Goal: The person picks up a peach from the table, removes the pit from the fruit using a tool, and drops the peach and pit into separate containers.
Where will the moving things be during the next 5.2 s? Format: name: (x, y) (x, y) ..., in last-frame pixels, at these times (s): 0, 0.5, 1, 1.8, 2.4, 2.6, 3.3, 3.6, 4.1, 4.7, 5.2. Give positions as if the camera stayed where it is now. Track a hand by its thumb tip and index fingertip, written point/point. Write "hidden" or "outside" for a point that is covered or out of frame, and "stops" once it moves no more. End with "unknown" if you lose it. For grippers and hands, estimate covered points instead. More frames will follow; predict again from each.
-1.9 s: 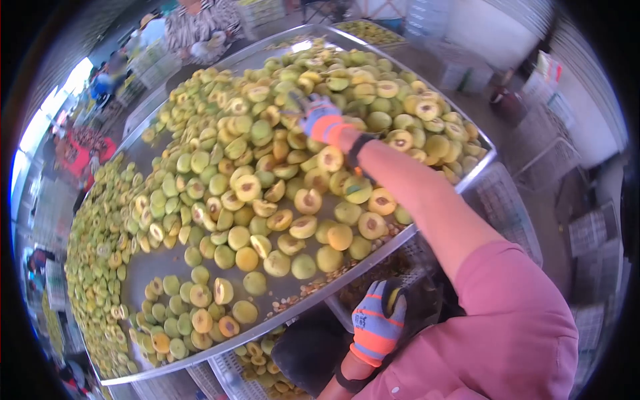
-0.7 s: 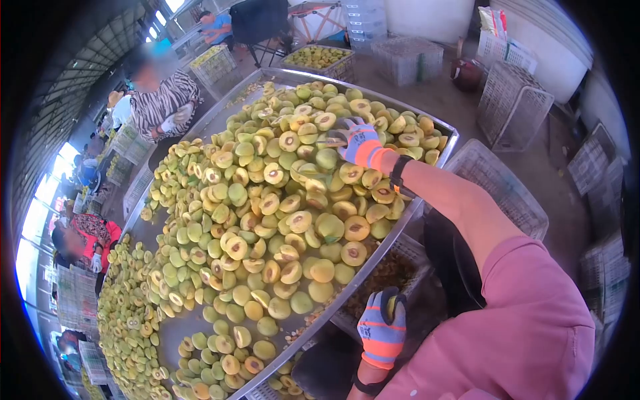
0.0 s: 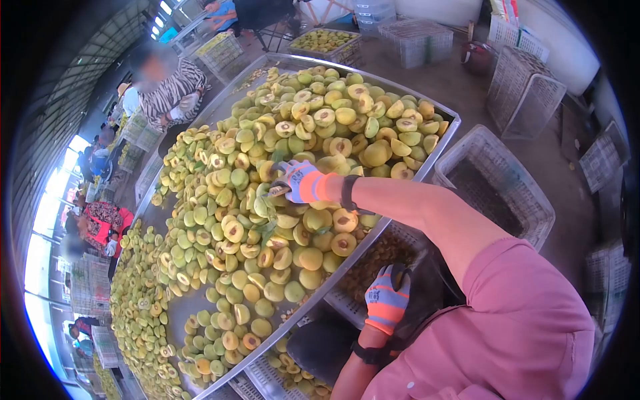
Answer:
small pitting knife with wooden handle: (278, 189) (325, 118) (386, 122) (321, 154) (326, 238) (333, 260) (351, 235) (355, 232) (350, 242) (350, 252) (353, 261)
yellow-green peach half: (400, 277) (393, 278) (367, 283) (353, 289) (315, 279) (316, 283) (333, 263) (332, 254) (334, 255) (344, 260) (331, 260)
left hand: (406, 276)/(396, 266) (399, 275)/(395, 268) (368, 280)/(364, 268) (344, 284)/(346, 271) (315, 278)/(302, 266) (301, 279)/(302, 266) (319, 259)/(320, 246) (306, 248)/(322, 235) (323, 247)/(326, 238) (337, 247)/(332, 242) (333, 248)/(334, 244)
right hand: (290, 193)/(280, 183) (326, 128)/(326, 122) (388, 129)/(387, 115) (323, 166)/(322, 153) (331, 253)/(324, 241) (336, 274)/(327, 254) (356, 255)/(346, 242) (363, 249)/(359, 234) (362, 255)/(365, 245) (369, 266)/(361, 254) (362, 272)/(355, 265)

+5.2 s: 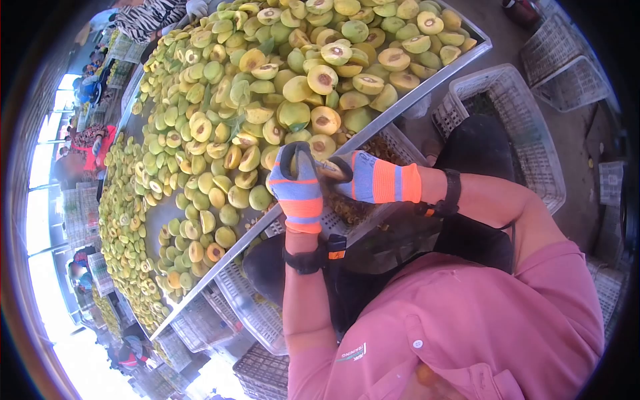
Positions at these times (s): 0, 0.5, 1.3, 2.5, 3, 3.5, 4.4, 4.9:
small pitting knife with wooden handle: (329, 169) (335, 170) (334, 167) (354, 225) (361, 239) (340, 188) (351, 162) (327, 151)
yellow-green peach half: (297, 165) (305, 164) (305, 156) (337, 214) (342, 245) hidden hidden hidden
yellow peach half: hidden hidden hidden (278, 162) (278, 162) (278, 162) (319, 168) (319, 177)
left hand: (301, 150)/(304, 146) (308, 149)/(307, 143) (309, 145)/(310, 137) (330, 211)/(336, 197) (327, 233)/(337, 222) (225, 266)/(204, 265) (323, 187)/(309, 156) (319, 169)/(312, 154)
right hand: (338, 184)/(331, 175) (337, 185)/(339, 182) (337, 191)/(342, 183) (371, 245)/(365, 242) (372, 251)/(377, 264) (349, 206)/(353, 198) (340, 149)/(336, 177) (331, 172)/(328, 151)

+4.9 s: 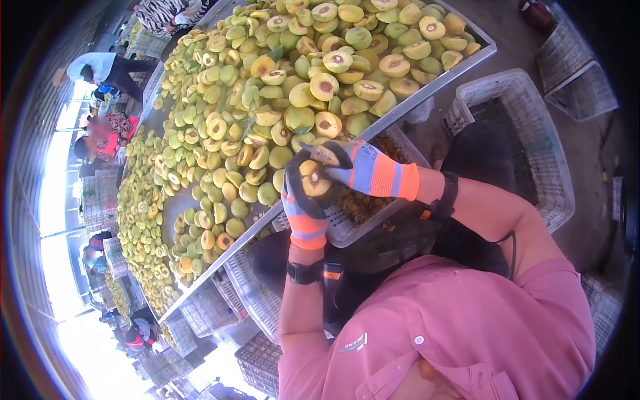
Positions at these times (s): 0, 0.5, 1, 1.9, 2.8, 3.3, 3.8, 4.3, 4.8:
small pitting knife with wooden handle: (322, 154) (324, 150) (322, 155) (325, 172) (328, 179) (337, 177) (339, 187) (343, 221) (348, 191)
yellow peach half: (314, 178) (303, 175) (308, 166) (299, 177) (315, 168) (323, 169) (316, 175) (328, 207) hidden
left hand: (313, 171)/(308, 157) (305, 168)/(294, 155) (304, 162)/(308, 154) (279, 169)/(287, 157) (305, 159)/(314, 153) (311, 162)/(305, 155) (310, 168)/(318, 163) (321, 202)/(327, 186) (237, 254)/(218, 253)
right hand: (324, 174)/(324, 155) (326, 170)/(324, 157) (323, 174)/(325, 153) (330, 190)/(339, 184) (333, 199)/(334, 196) (336, 189)/(331, 177) (345, 206)/(339, 200) (363, 238)/(355, 240) (357, 202)/(366, 189)

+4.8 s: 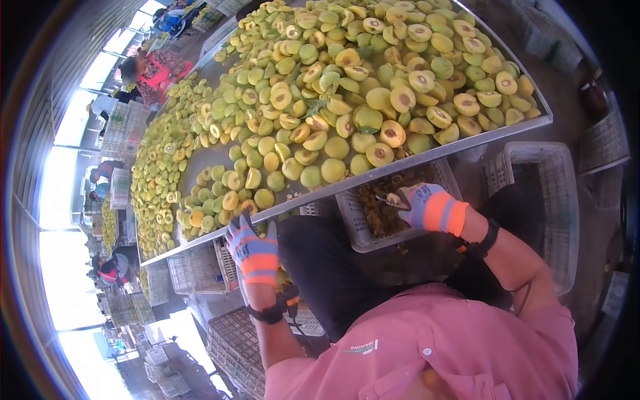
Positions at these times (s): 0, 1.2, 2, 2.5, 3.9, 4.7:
small pitting knife with wooden handle: (394, 200) (394, 157) (385, 184) (382, 190) (397, 194) (387, 213)
left hand: (267, 223)/(247, 215) (380, 177)/(373, 153) (357, 162)/(362, 158) (369, 173)/(360, 151) (385, 171)/(388, 166) (258, 222)/(247, 218)
right hand: (400, 213)/(409, 204) (389, 176)/(387, 182) (386, 201)/(385, 190) (384, 207)/(381, 200) (402, 215)/(404, 219) (393, 228)/(402, 220)

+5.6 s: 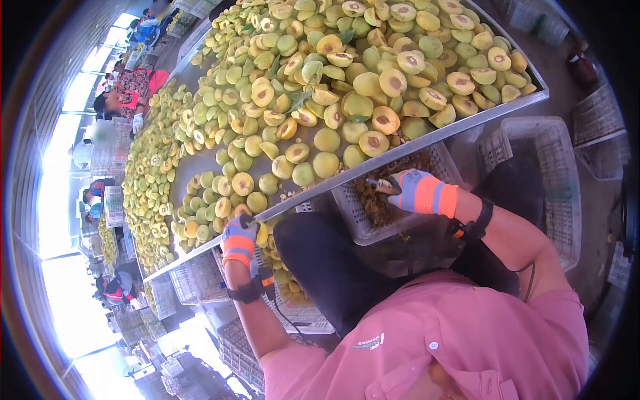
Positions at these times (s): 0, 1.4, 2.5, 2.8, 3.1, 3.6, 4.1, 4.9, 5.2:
small pitting knife with wooden handle: (382, 185) (386, 151) (401, 136) (406, 131) (382, 144) (376, 160) (370, 164) stops
yellow-green peach half: (327, 140) (366, 142) (374, 131) (386, 138) (362, 157) (361, 155) (359, 159) (363, 160) (364, 159)
left hand: (254, 222)/(249, 216) (379, 151)/(371, 136) (373, 154)/(363, 120) (379, 148)/(371, 118) (365, 147)/(349, 130) (344, 142)/(356, 137) (340, 142)/(355, 145) (358, 148)/(362, 149) (357, 149)/(360, 148)
right hand: (389, 200)/(394, 190) (389, 172)/(390, 165) (392, 148)/(396, 166) (395, 147)/(398, 162) (379, 164)/(384, 158) (379, 180)/(389, 179) (381, 190)/(387, 184) (376, 191)/(382, 187) (383, 191)/(391, 187)

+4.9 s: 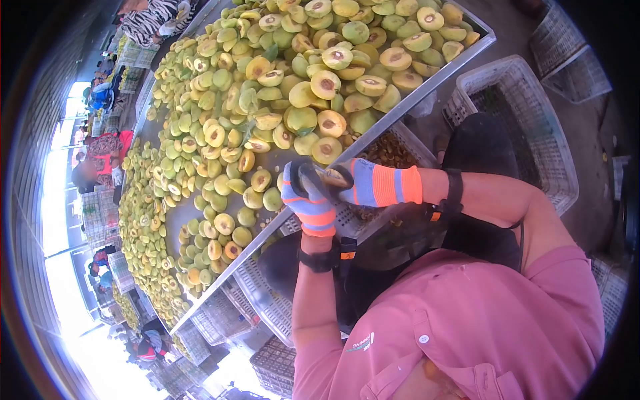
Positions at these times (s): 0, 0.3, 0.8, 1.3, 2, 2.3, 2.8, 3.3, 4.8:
small pitting knife with wooden handle: (331, 177) (329, 177) (334, 179) (331, 181) (343, 182) (345, 190) (359, 211) (343, 228) (330, 171)
yellow-green peach half: (311, 177) (312, 176) (311, 175) (311, 175) (329, 171) (322, 176) (336, 201) (327, 238) hidden
small yellow-green peach half: (261, 180) (261, 180) (261, 180) (261, 180) (261, 180) (261, 180) (261, 180) (261, 180) (314, 180)
left hand: (303, 167)/(309, 165) (302, 168)/(307, 165) (304, 165)/(313, 168) (305, 164)/(314, 168) (331, 157)/(338, 157) (323, 166)/(327, 157) (345, 194)/(348, 186) (328, 229)/(328, 221) (315, 175)/(297, 161)
right hand: (342, 197)/(347, 190) (347, 195)/(355, 188) (347, 195)/(348, 187) (349, 197)/(340, 188) (355, 211)/(354, 205) (353, 213)/(354, 213) (363, 233)/(361, 236) (354, 243)/(360, 253) (335, 189)/(340, 180)

